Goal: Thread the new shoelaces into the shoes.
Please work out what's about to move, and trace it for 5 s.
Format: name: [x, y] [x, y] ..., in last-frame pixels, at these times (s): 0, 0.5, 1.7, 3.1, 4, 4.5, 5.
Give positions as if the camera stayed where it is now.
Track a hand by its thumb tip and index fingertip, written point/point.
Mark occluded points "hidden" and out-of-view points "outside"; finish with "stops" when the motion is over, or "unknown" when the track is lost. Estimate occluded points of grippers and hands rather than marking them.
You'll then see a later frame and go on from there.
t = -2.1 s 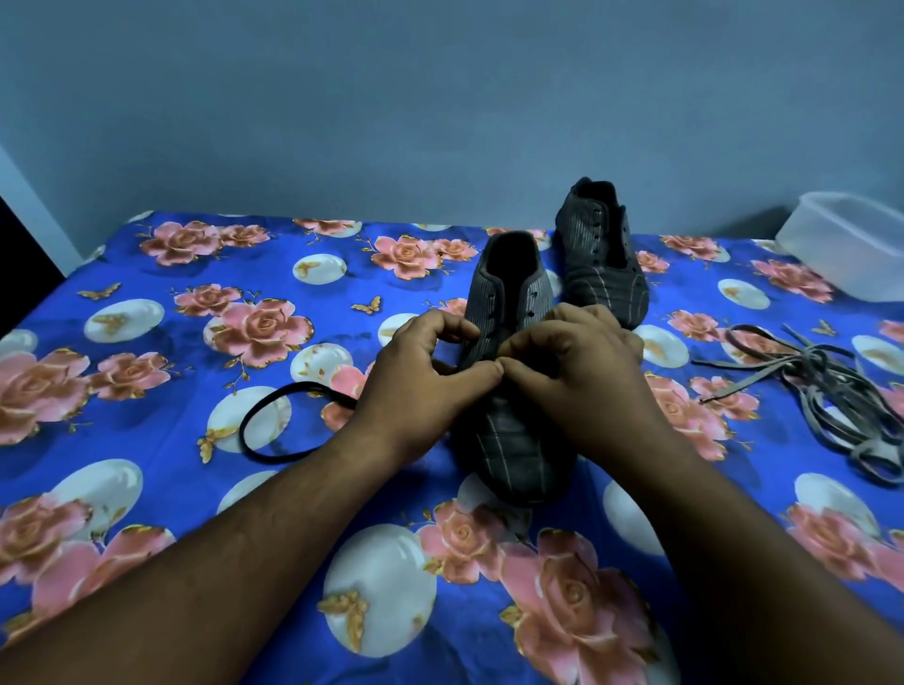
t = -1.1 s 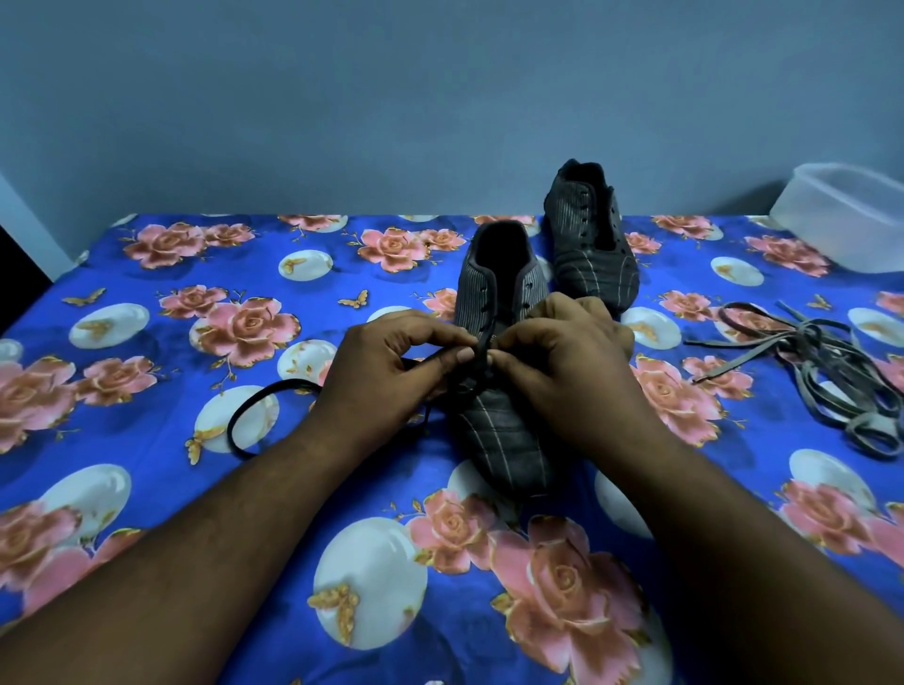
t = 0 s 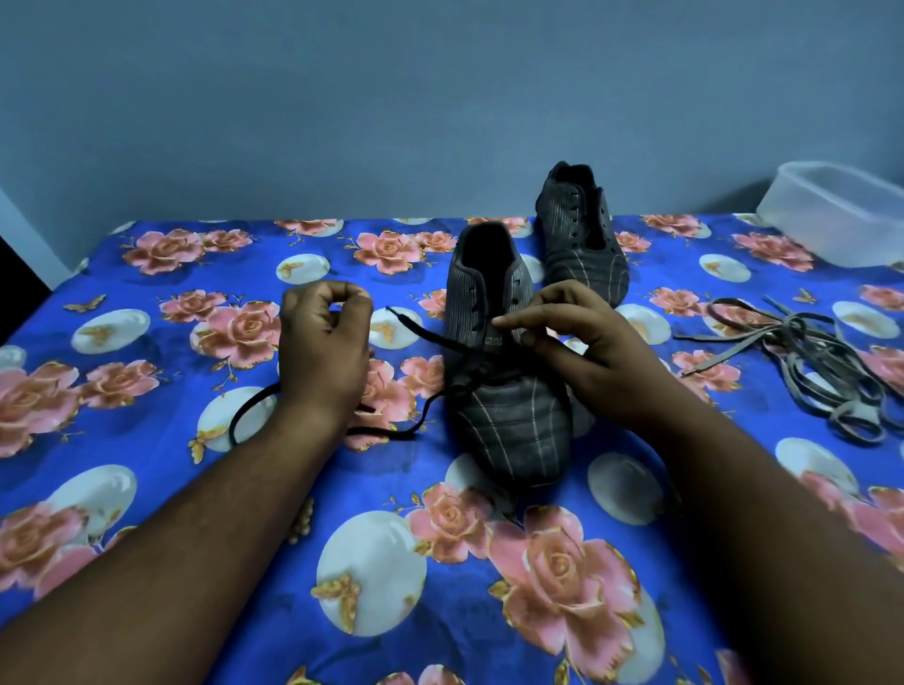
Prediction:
black shoelace: [417, 424] [426, 411] [428, 409] [423, 424] [426, 422] [269, 389] [284, 382]
left hand: [360, 289]/[365, 297] [459, 343]/[449, 342] [442, 334]/[437, 315] [447, 330]/[441, 351] [440, 317]/[424, 317] [462, 371]/[451, 376] [462, 325]/[481, 337]
right hand: [523, 338]/[497, 324] [547, 328]/[500, 298] [537, 319]/[503, 297] [484, 348]/[482, 344] [538, 309]/[534, 313] [490, 369]/[489, 339] [487, 351]/[492, 350]

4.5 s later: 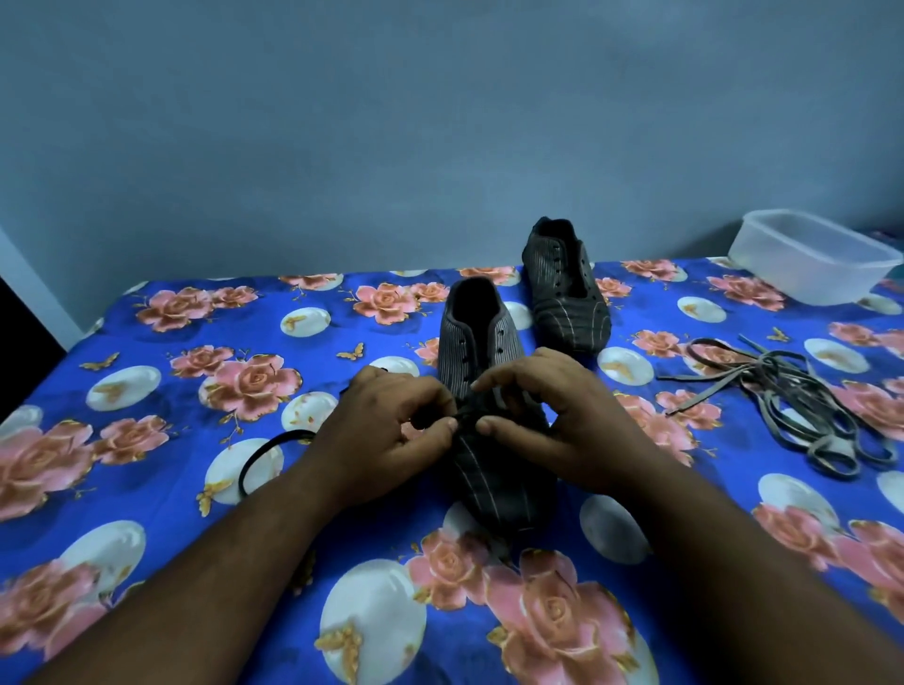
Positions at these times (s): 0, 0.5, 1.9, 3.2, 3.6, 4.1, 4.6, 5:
black shoelace: [275, 442] [290, 436] [560, 390] [566, 403] [539, 343] [550, 411] [533, 409] [537, 412]
left hand: [455, 420]/[446, 424] [454, 378]/[473, 387] [508, 443]/[500, 446] [454, 380]/[460, 401] [522, 385]/[529, 341] [516, 389]/[516, 370] [497, 380]/[507, 380] [505, 381]/[501, 342]
right hand: [481, 418]/[480, 389] [479, 401]/[483, 399] [671, 313]/[669, 320] [638, 295]/[638, 302] [516, 366]/[519, 364] [542, 350]/[550, 354] [542, 351]/[541, 361] [523, 374]/[528, 380]

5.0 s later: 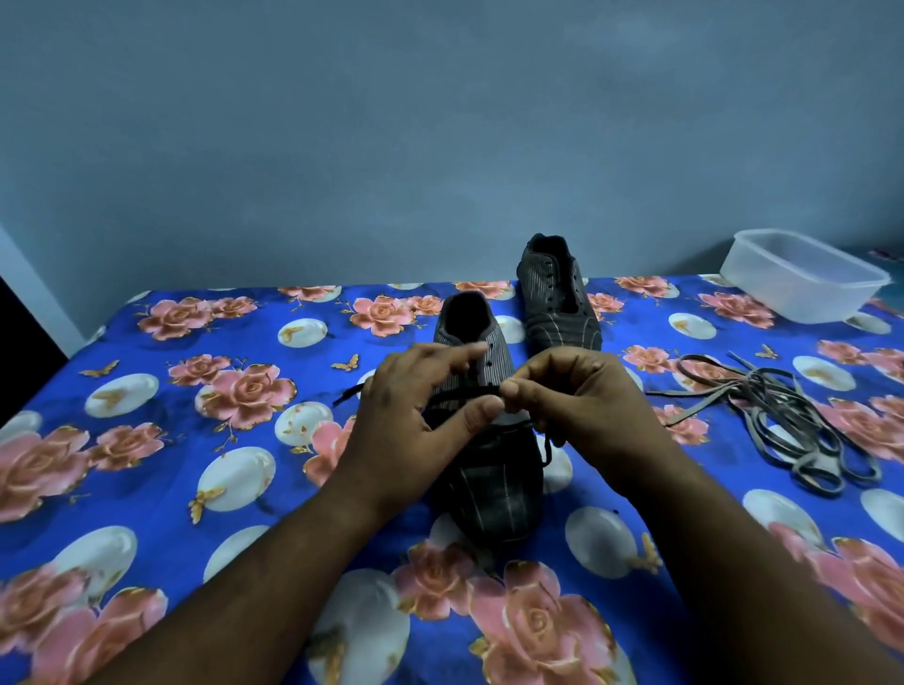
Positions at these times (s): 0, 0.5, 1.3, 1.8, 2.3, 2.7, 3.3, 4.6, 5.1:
black shoelace: [523, 425] [539, 447] [482, 429] [485, 433] [512, 466] [510, 467] [518, 437] [521, 400] [536, 385]
left hand: [491, 395]/[488, 356] [491, 399]/[496, 380] [467, 405]/[465, 401] [477, 407]/[476, 408] [482, 408]/[484, 405] [488, 404]/[487, 400] [464, 402]/[458, 387] [458, 394]/[444, 408] [450, 411]/[441, 422]
right hand: [508, 388]/[513, 394] [501, 397]/[501, 398] [474, 415]/[508, 397] [488, 410]/[511, 400] [505, 412]/[503, 405] [509, 403]/[506, 403] [556, 374]/[554, 376] [530, 382]/[534, 362] [583, 362]/[588, 364]

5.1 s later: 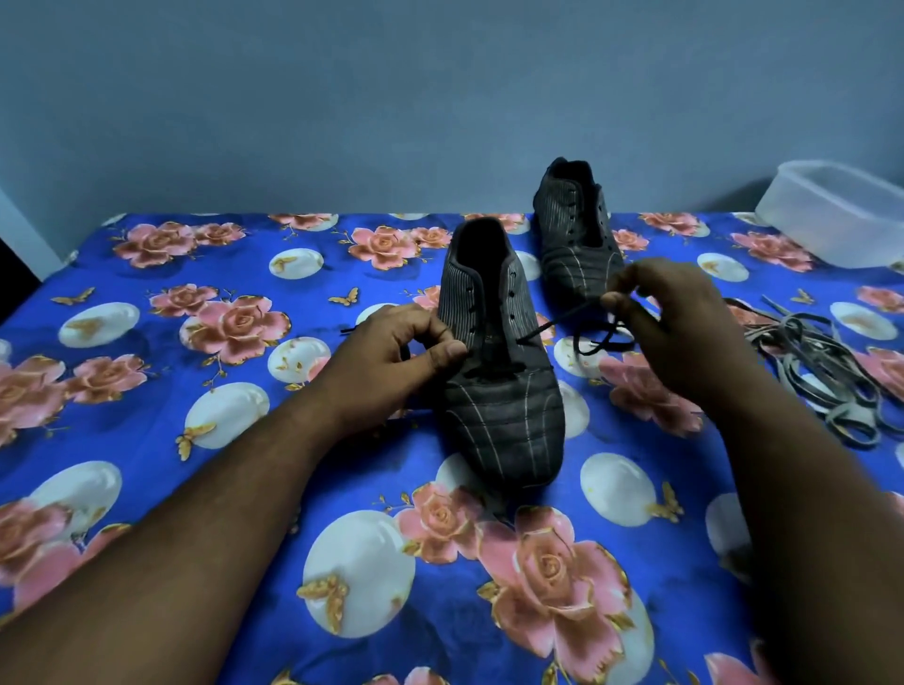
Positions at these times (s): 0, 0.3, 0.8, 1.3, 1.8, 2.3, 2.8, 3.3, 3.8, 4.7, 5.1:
dark striped shoe: [494, 359] [496, 359] [499, 359] [508, 359] [510, 356] [514, 363] [514, 361] [515, 361] [515, 361] [514, 364] [506, 362]
black shoelace: [554, 323] [552, 323] [543, 334] [539, 330] [535, 330] [541, 330] [525, 353] [528, 351] [563, 361] [526, 350] [525, 348]
left hand: [460, 348]/[450, 359] [458, 342]/[446, 355] [460, 349]/[449, 361] [499, 354]/[501, 341] [510, 357]/[501, 362] [511, 353]/[502, 364] [511, 355]/[508, 353] [512, 351]/[509, 352] [514, 347]/[514, 354] [510, 344]/[507, 349] [482, 347]/[474, 348]
right hand: [609, 299]/[614, 302] [595, 299]/[596, 285] [562, 326]/[566, 327] [559, 311]/[566, 316] [556, 314]/[567, 318] [556, 314]/[562, 314] [533, 340]/[548, 343] [539, 349]/[540, 346] [540, 306]/[562, 348] [536, 343]/[539, 335] [535, 345]/[540, 349]

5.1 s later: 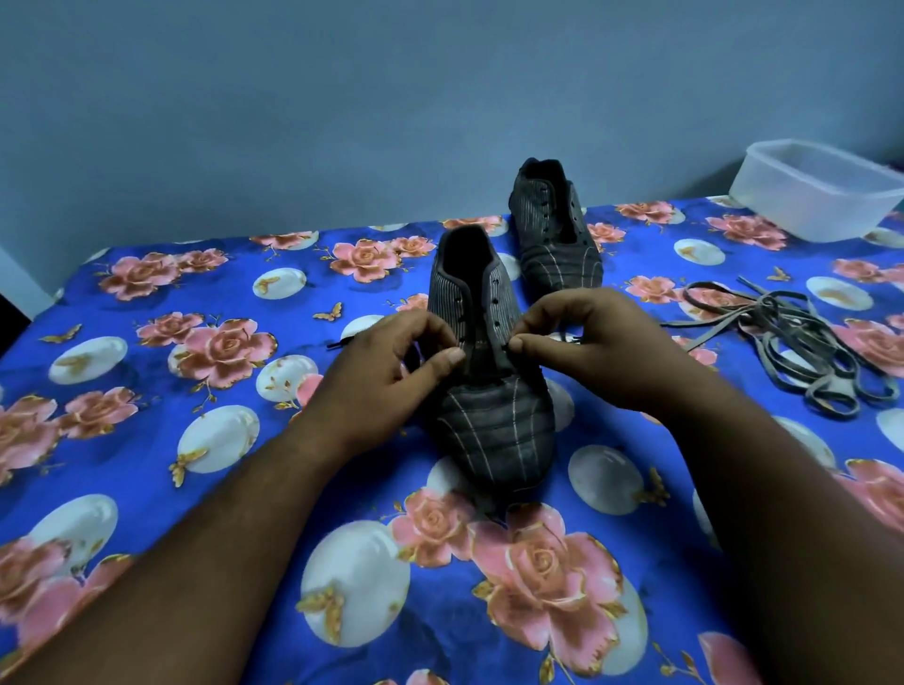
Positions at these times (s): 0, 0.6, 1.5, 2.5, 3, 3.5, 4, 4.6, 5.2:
black shoelace: [504, 349] [508, 345] [507, 346] [514, 342] [510, 354] [534, 368] [513, 350] [508, 349] [502, 348]
left hand: [461, 352]/[454, 353] [434, 349]/[435, 364] [487, 343]/[491, 357] [496, 350]/[497, 364] [494, 351]/[498, 355] [497, 351]/[499, 356] [495, 352]/[497, 349] [499, 350]/[493, 355] [489, 345]/[479, 354]
right hand: [514, 345]/[519, 349] [522, 337]/[525, 347] [517, 335]/[522, 338] [522, 326]/[527, 336] [520, 357]/[527, 359] [503, 333]/[520, 364] [512, 338]/[526, 355] [517, 340]/[520, 340] [509, 339]/[519, 345]

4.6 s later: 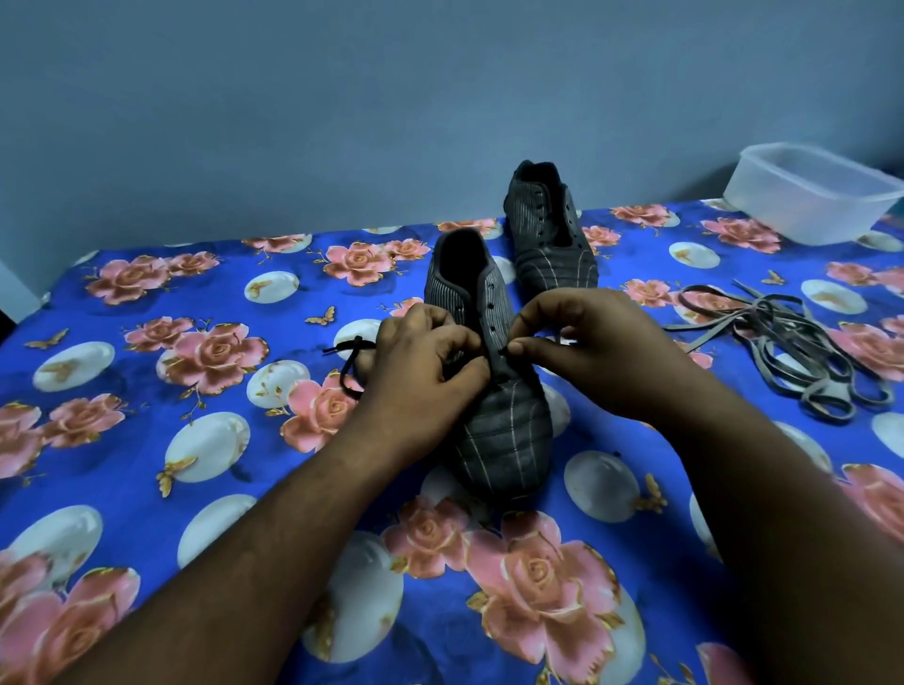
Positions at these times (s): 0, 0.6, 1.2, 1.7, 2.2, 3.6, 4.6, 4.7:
black shoelace: [503, 353] [497, 352] [503, 350] [506, 349] [552, 343] [472, 345] [421, 323] [428, 326]
left hand: [493, 356]/[487, 360] [483, 350]/[473, 359] [440, 344]/[441, 335] [427, 352]/[423, 374] [455, 342]/[437, 327] [463, 340]/[462, 328] [340, 297]/[352, 308] [365, 294]/[370, 295]
right hand: [512, 345]/[515, 345] [503, 344]/[513, 350] [509, 344]/[521, 349] [517, 336]/[520, 346] [606, 285]/[601, 294] [477, 340]/[481, 337] [520, 305]/[502, 280] [519, 304]/[504, 279]

